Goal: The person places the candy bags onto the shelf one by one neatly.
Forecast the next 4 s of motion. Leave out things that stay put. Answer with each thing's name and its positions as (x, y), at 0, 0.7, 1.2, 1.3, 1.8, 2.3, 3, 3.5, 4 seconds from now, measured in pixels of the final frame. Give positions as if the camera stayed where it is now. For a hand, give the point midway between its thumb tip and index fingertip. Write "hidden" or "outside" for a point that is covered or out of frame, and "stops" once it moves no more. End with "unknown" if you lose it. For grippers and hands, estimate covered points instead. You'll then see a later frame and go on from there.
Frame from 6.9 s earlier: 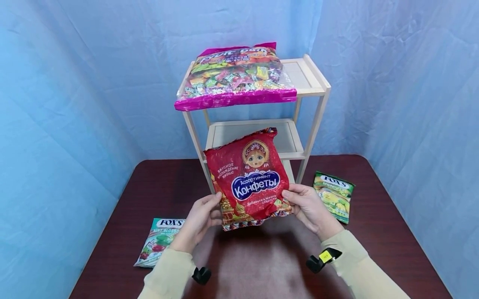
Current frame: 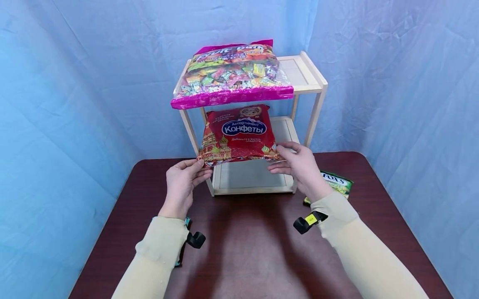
green and yellow Fox's candy bag: (336, 185) (336, 185) (336, 185) (336, 185) (336, 185) (336, 185) (336, 185) (325, 191) (318, 190)
left hand: (204, 160) (204, 161) (203, 162) (203, 162) (202, 163) (204, 177) (201, 173) (206, 169) (207, 168)
right hand: (277, 145) (304, 161) (327, 172) (331, 174) (342, 185) (347, 190) (351, 199) (348, 203) (341, 208)

